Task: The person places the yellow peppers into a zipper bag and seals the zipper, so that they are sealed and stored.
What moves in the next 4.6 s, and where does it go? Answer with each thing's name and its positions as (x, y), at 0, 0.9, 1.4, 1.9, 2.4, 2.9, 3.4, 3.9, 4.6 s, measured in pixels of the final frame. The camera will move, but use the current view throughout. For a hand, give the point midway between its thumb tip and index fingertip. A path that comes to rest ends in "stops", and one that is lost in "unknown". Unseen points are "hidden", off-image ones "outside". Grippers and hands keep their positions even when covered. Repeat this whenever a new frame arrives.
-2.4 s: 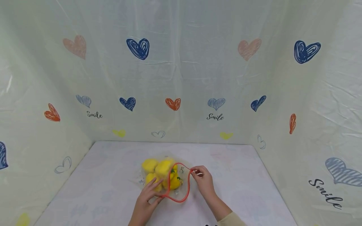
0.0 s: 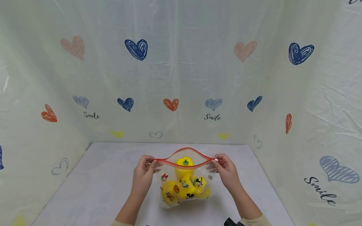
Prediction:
left hand: (154, 162) (157, 159) (154, 154) (156, 151) (185, 156) (197, 157) (200, 156) (200, 157) (198, 159)
right hand: (211, 162) (212, 161) (212, 157) (210, 155) (207, 155) (205, 155) (203, 156) (202, 157) (202, 159)

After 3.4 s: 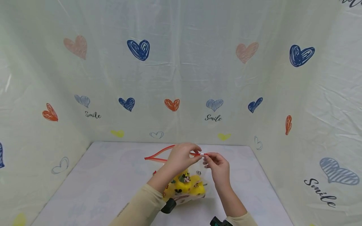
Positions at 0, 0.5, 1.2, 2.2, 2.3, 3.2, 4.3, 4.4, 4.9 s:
left hand: (200, 156) (201, 157) (199, 160) (196, 161) (194, 161) (184, 164) (171, 165) (169, 164) (163, 164)
right hand: (204, 156) (203, 157) (202, 159) (203, 161) (203, 161) (208, 163) (213, 166) stops

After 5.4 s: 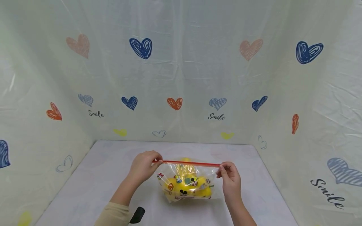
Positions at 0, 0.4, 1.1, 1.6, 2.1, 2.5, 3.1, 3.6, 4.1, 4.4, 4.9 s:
clear zipper bag of yellow peppers: (188, 182) (187, 182) (188, 182) (191, 182) (192, 183) (193, 186) (193, 174) (195, 170) (201, 178) (197, 179) (188, 177)
left hand: (160, 164) (155, 164) (152, 165) (160, 166) (179, 172) (187, 176) (185, 163) (185, 160) (188, 167) (182, 166) (169, 165)
right hand: (220, 167) (219, 167) (220, 167) (222, 164) (218, 163) (217, 164) (226, 172) (226, 185) (220, 184) (220, 183) (220, 179)

